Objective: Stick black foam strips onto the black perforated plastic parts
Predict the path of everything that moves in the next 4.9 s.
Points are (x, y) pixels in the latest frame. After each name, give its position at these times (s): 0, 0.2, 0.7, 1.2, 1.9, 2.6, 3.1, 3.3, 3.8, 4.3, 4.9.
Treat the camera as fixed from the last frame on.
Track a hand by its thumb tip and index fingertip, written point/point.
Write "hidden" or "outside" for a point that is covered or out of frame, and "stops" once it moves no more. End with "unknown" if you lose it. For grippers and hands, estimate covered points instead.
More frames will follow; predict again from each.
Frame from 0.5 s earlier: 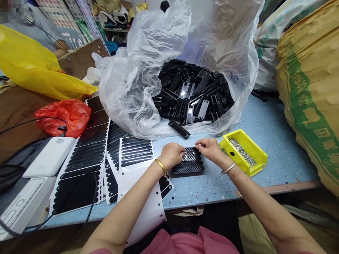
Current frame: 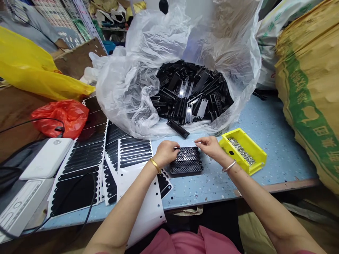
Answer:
left hand: (177, 149)/(179, 149) (170, 144)/(169, 140) (177, 149)/(171, 143) (175, 149)/(171, 147) (174, 149)/(171, 150) (173, 148)/(170, 150) (168, 148)/(163, 144) (174, 152)/(165, 145) (178, 152)/(169, 143) (175, 153)/(171, 149) (174, 153)/(171, 150)
right hand: (194, 144)/(192, 144) (194, 145)/(194, 147) (190, 148)/(192, 150) (195, 149)/(196, 149) (195, 150)/(198, 149) (194, 149)/(198, 149) (193, 150)/(200, 151) (193, 150)/(199, 150) (191, 151)/(198, 154) (194, 152)/(202, 154) (194, 152)/(201, 156)

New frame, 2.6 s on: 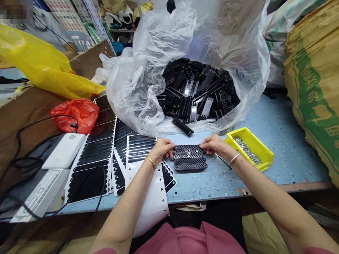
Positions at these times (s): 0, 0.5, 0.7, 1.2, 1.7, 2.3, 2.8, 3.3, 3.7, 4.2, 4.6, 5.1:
left hand: (177, 144)/(174, 147) (172, 145)/(168, 141) (178, 149)/(170, 142) (182, 149)/(173, 140) (180, 150)/(176, 146) (179, 150)/(176, 147) (180, 149)/(176, 146) (180, 150)/(177, 147) (180, 149)/(177, 146) (181, 151)/(172, 142) (182, 155)/(175, 144) (177, 151)/(175, 145)
right hand: (198, 146)/(202, 147) (197, 147)/(204, 148) (197, 147)/(203, 148) (195, 149)/(202, 152) (198, 149)/(205, 152) (198, 149)/(205, 153) (197, 149)/(204, 153) (197, 150)/(204, 153) (198, 149)/(204, 153) (195, 153)/(194, 155) (195, 154)/(191, 155) (197, 153)/(202, 157)

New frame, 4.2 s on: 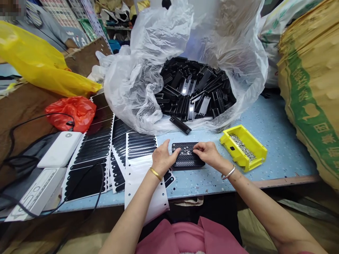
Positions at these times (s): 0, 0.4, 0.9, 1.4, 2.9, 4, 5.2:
right hand: (193, 150)/(192, 152) (193, 151)/(188, 152) (195, 150)/(199, 154) (193, 151)/(202, 153) stops

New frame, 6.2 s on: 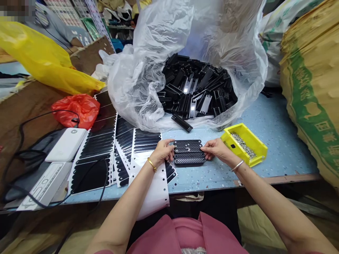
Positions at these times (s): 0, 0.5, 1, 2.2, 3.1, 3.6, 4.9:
left hand: (176, 147)/(175, 140) (178, 147)/(175, 140) (177, 148)/(175, 140) (185, 146)/(187, 148) (183, 155)/(173, 140) (179, 155)/(174, 142) (179, 155)/(176, 147)
right hand: (199, 149)/(205, 152) (199, 148)/(205, 151) (197, 148)/(204, 151) (193, 146)/(190, 147) (198, 153)/(207, 153) (194, 154)/(204, 159) (199, 154)/(206, 158)

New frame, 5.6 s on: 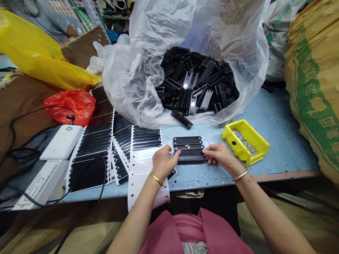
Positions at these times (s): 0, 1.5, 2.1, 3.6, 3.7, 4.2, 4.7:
left hand: (178, 151)/(173, 154) (180, 152)/(172, 157) (178, 152)/(173, 157) (173, 145)/(171, 151) (177, 144)/(177, 146) (184, 146)/(185, 148) (181, 161)/(183, 158)
right hand: (200, 151)/(206, 155) (199, 152)/(205, 155) (199, 152)/(206, 155) (202, 145)/(206, 149) (199, 145)/(198, 145) (189, 144)/(187, 147) (194, 158)/(191, 156)

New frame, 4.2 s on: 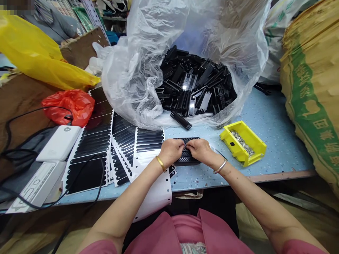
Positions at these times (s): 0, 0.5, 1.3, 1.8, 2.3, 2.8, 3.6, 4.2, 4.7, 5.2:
left hand: (183, 147)/(184, 149) (181, 162)/(182, 159) (180, 158)/(174, 162) (179, 158)/(174, 162) (179, 158)/(174, 162) (180, 158)/(175, 161) (181, 158)/(175, 161) (182, 158)/(175, 161) (180, 158)/(175, 161) (179, 157)/(175, 161)
right hand: (188, 145)/(186, 148) (194, 159)/(190, 158) (193, 155)/(204, 160) (199, 159)/(206, 161) (199, 158)/(203, 161) (200, 159)/(205, 159) stops

